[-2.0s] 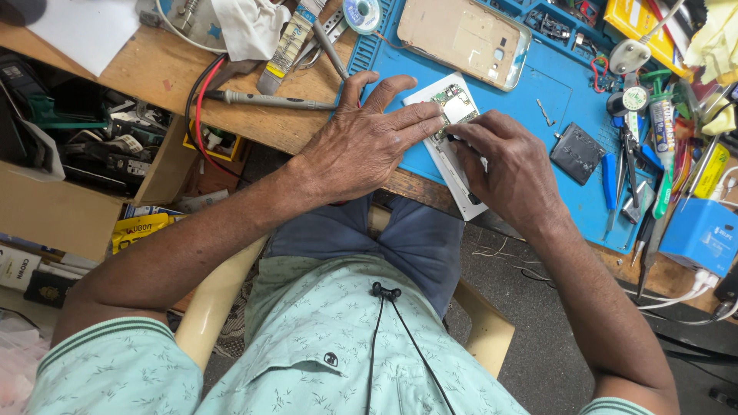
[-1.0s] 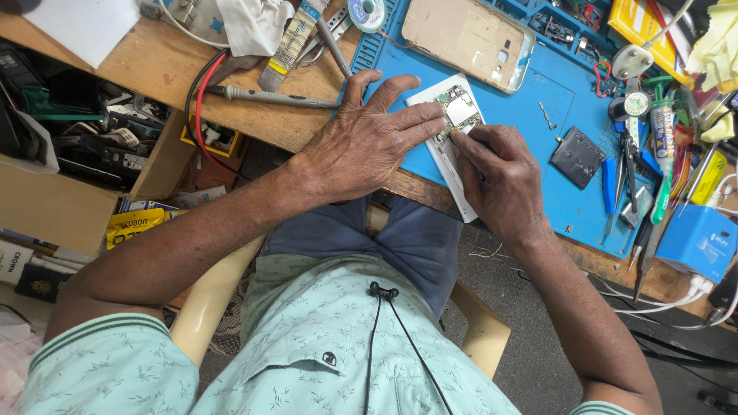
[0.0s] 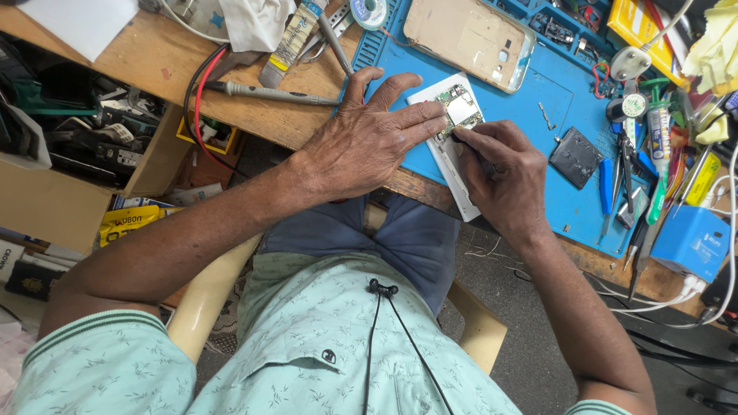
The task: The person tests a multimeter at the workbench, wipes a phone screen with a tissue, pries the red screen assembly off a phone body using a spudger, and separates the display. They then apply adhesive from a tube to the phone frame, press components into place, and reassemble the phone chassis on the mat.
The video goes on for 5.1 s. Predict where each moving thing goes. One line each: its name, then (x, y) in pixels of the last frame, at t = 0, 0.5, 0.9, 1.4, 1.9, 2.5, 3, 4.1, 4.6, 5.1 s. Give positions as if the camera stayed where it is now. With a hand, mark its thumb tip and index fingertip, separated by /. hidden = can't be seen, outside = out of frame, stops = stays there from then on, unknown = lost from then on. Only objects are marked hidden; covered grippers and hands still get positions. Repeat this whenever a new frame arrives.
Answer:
opened white phone chassis with circuit board: (459, 146) (458, 146) (457, 145) (460, 145) (459, 144) (459, 146) (455, 146) (455, 146) (480, 131) (477, 128)
left hand: (410, 144)/(442, 117) (409, 142)/(443, 119) (411, 139)/(442, 114) (408, 136)/(441, 115) (410, 138)/(443, 117) (411, 139)/(441, 117) (402, 131)/(436, 115) (383, 136)/(429, 116) (402, 142)/(442, 115) (411, 142)/(446, 113)
right hand: (465, 151)/(457, 129) (464, 161)/(453, 133) (461, 163)/(452, 136) (468, 151)/(455, 128) (468, 156)/(454, 131) (469, 152)/(463, 129) (440, 214)/(497, 159) (481, 210)/(538, 177) (526, 166)/(577, 119) (468, 137)/(463, 118)

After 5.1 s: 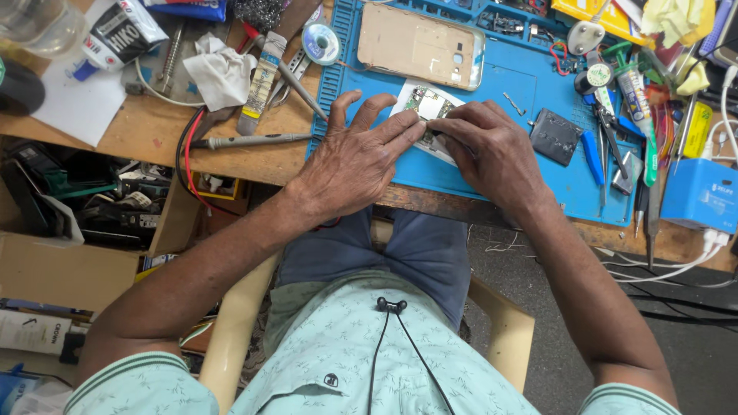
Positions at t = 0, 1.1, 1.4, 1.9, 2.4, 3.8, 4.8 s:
left hand: (392, 156)/(418, 123) (394, 148)/(426, 122) (390, 147)/(421, 120) (390, 148)/(422, 120) (391, 148)/(421, 123) (398, 146)/(424, 125) (397, 142)/(425, 122)
right hand: (444, 141)/(435, 124) (447, 141)/(441, 126) (456, 141)/(439, 125) (458, 146)/(435, 128) (459, 149)/(433, 130) (460, 151)/(435, 131) (463, 146)/(439, 130)

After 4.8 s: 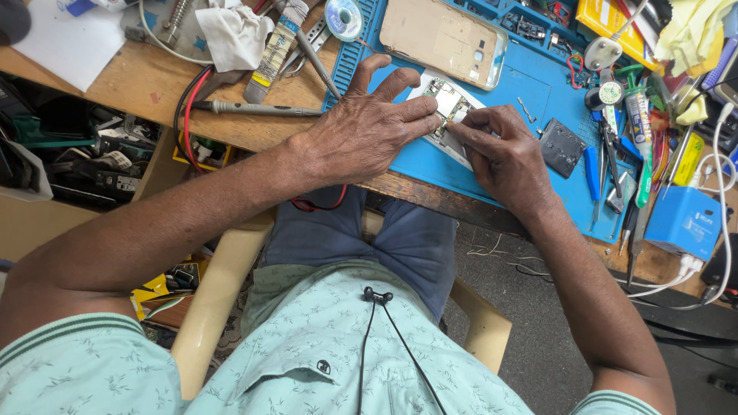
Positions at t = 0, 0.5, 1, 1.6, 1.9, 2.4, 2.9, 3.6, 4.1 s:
left hand: (405, 132)/(436, 116) (406, 131)/(439, 115) (404, 133)/(438, 116) (407, 130)/(433, 115) (407, 126)/(437, 116) (400, 122)/(438, 111) stops
right hand: (469, 145)/(449, 126) (469, 148)/(445, 128) (460, 144)/(453, 123) (465, 140)/(447, 121) (464, 140)/(448, 121) (461, 135)/(446, 119) (465, 145)/(446, 128) (487, 127)/(467, 105) (476, 113)/(481, 88)

